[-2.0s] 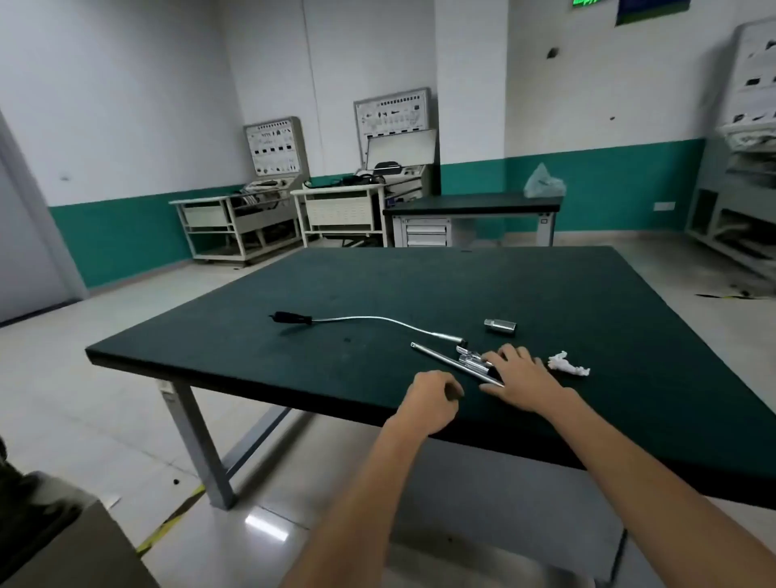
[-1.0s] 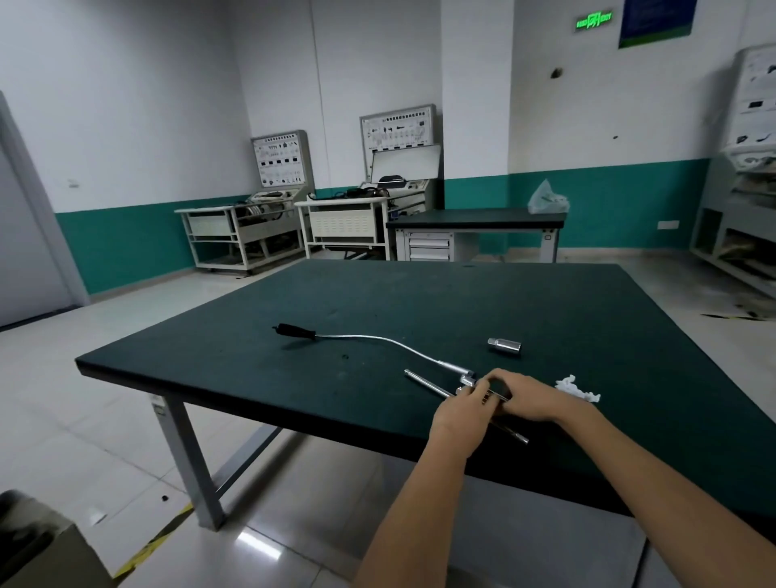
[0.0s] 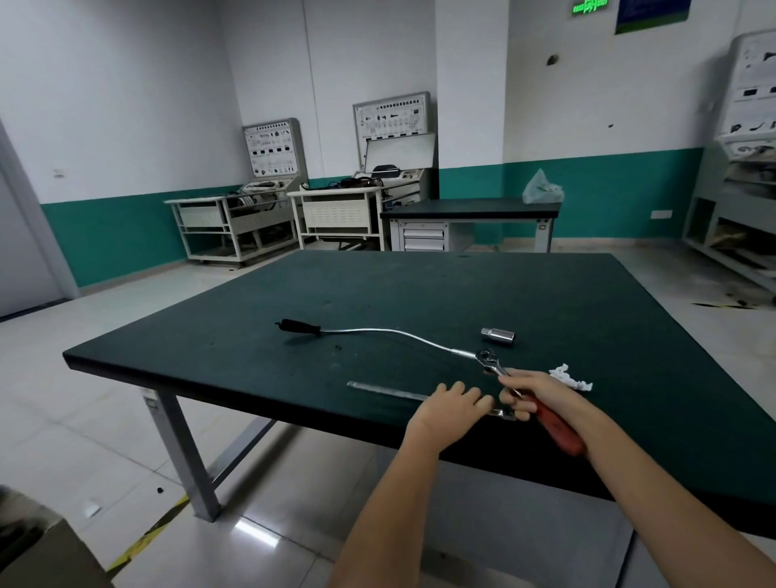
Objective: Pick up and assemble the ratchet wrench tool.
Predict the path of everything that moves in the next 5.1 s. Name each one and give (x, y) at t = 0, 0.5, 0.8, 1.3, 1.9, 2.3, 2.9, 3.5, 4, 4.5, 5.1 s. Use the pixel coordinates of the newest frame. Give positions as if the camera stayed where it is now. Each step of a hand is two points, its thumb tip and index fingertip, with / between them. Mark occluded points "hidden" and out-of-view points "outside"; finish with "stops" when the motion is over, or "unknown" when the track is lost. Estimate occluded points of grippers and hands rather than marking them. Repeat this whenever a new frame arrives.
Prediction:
ratchet wrench with red handle: (531, 402) (518, 413) (530, 419) (555, 472) outside hidden hidden hidden hidden hidden hidden
long chrome extension bar: (430, 400) (415, 414) (425, 416) (434, 421) outside hidden hidden hidden hidden hidden hidden
left hand: (462, 406)/(480, 388) (447, 382)/(459, 372) (460, 389)/(466, 391) (447, 356)/(454, 369) outside unknown
right hand: (497, 382)/(492, 381) (505, 413)/(469, 387) (516, 418)/(478, 390) (533, 486)/(513, 454) outside unknown

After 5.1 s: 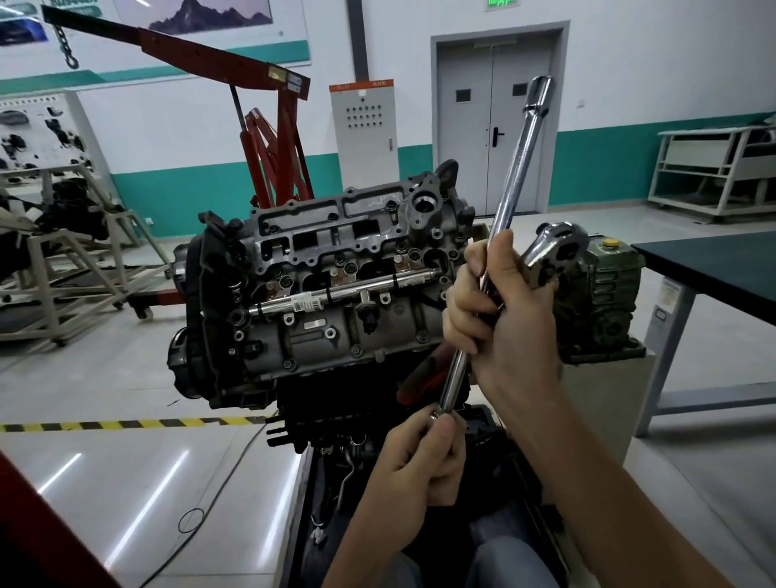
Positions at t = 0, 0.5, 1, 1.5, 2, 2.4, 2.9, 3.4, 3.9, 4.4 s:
ratchet wrench with red handle: (495, 313) (495, 329) (408, 434) (479, 465) (469, 469) (446, 464) (456, 465) (463, 471) (481, 464) (499, 458)
long chrome extension bar: (492, 250) (472, 285) (378, 398) (301, 374) (307, 423) (309, 430) (304, 434) (304, 433) (313, 431) (305, 427)
chrome deep socket: (435, 423) (425, 480) (411, 555) (313, 536) (226, 519) (228, 522) (224, 526) (218, 522) (221, 508) (207, 496)
left hand: (454, 418)/(449, 454) (466, 432)/(467, 459) (349, 296)/(377, 328) (340, 329)/(338, 371) (357, 372)/(342, 410) (360, 380)/(346, 418) (355, 382)/(341, 418) (362, 384)/(347, 419) (372, 389)/(353, 421) (365, 381)/(344, 420)
right hand: (500, 234)/(472, 276) (471, 271)/(467, 333) (365, 390)/(363, 439) (394, 396)/(421, 413) (431, 351)/(433, 416) (426, 375)/(392, 409) (421, 357)/(412, 419) (435, 341)/(443, 406) unknown

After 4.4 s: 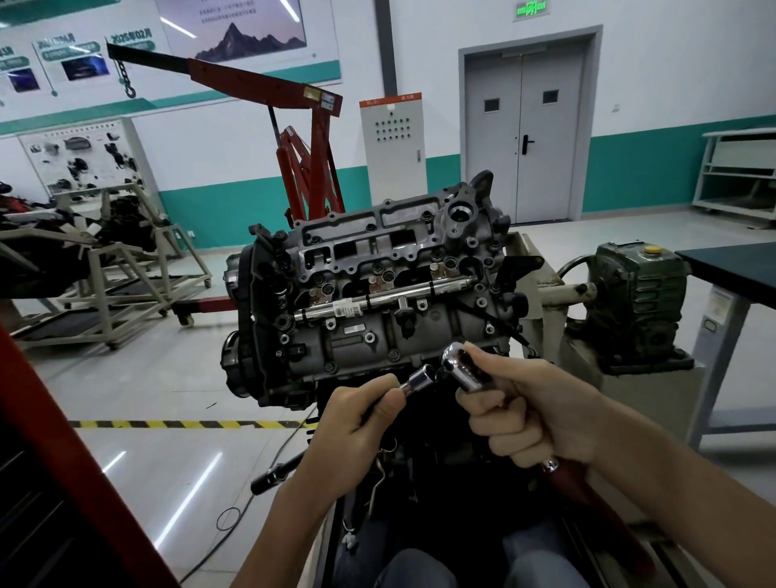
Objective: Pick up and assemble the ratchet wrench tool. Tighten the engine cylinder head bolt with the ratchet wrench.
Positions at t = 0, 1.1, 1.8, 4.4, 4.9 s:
ratchet wrench with red handle: (543, 456) (522, 470) (490, 482) hidden hidden
chrome deep socket: (269, 480) (238, 467) (287, 467) hidden hidden
left hand: (410, 381)/(389, 417) (414, 373)/(402, 391) (403, 378)/(410, 403) unknown
right hand: (459, 349)/(490, 403) (463, 338)/(489, 394) (433, 369)/(411, 413) unknown

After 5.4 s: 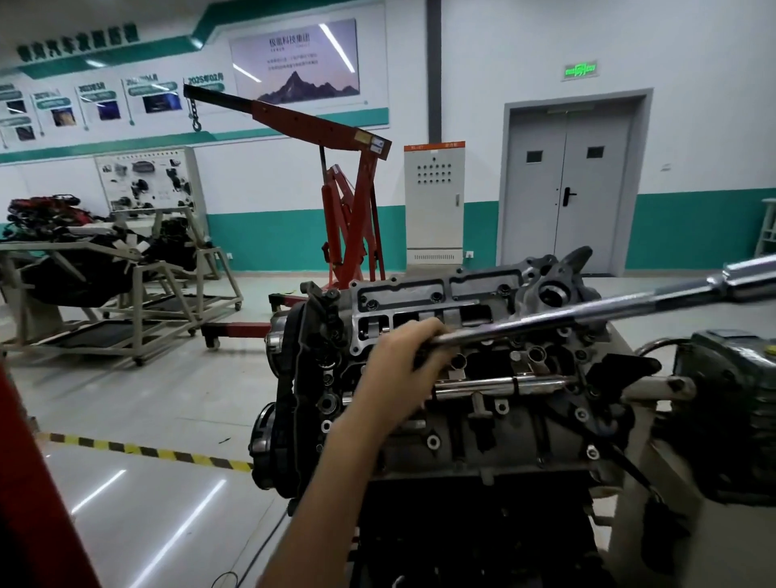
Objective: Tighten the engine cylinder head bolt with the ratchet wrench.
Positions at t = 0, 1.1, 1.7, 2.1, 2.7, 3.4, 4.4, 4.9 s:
ratchet wrench with red handle: hidden hidden (565, 568) (590, 480) (555, 518) (527, 538) (579, 403) (487, 540)

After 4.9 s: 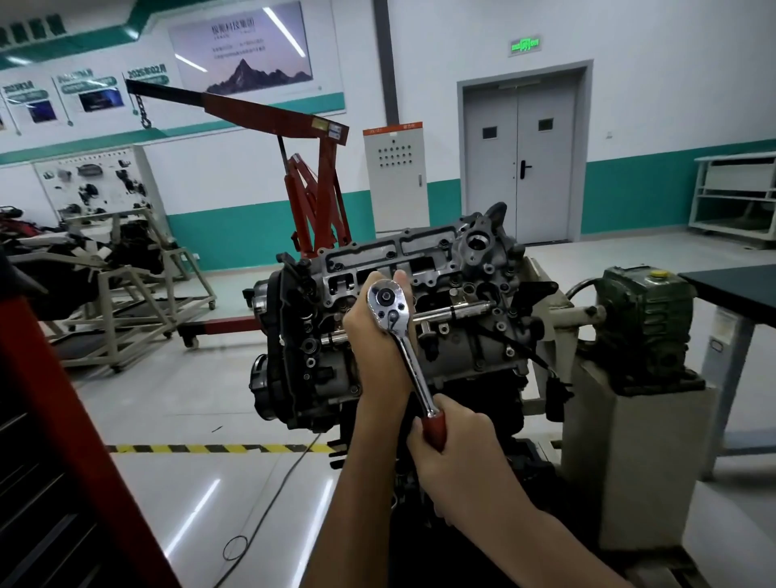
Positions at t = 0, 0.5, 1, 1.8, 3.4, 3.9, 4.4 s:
ratchet wrench with red handle: (421, 388) (469, 292) (472, 354) (449, 357) hidden (463, 360) (443, 382)
left hand: (401, 273)/(402, 295) (398, 292)/(404, 311) (414, 275)/(406, 314) (392, 276)/(400, 312) unknown
right hand: (399, 427)/(419, 445) (491, 306)/(506, 310) (477, 380)/(493, 389) (453, 384)/(472, 387) unknown

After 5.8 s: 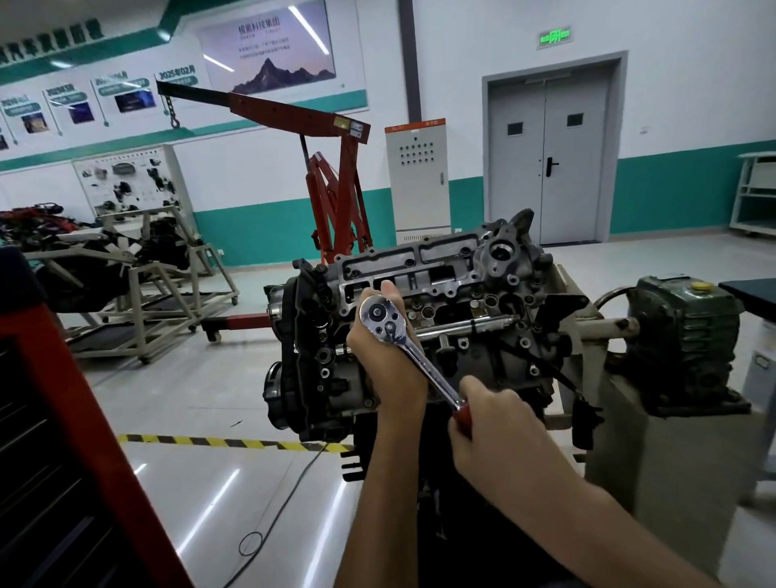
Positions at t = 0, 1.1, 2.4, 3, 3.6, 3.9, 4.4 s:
ratchet wrench with red handle: (441, 386) (489, 306) (494, 337) (451, 378) (436, 403) (483, 330) (456, 391)
left hand: (388, 287)/(397, 304) (418, 287)/(406, 323) (433, 304)/(436, 326) (408, 305)/(408, 317) (420, 303)/(414, 320) (421, 305)/(417, 331) (432, 299)/(430, 314)
right hand: (442, 408)/(459, 411) (512, 314)/(519, 309) (512, 354)/(517, 350) (458, 409)/(471, 405) (425, 449)/(435, 439) (506, 336)/(508, 325) (458, 430)/(474, 429)

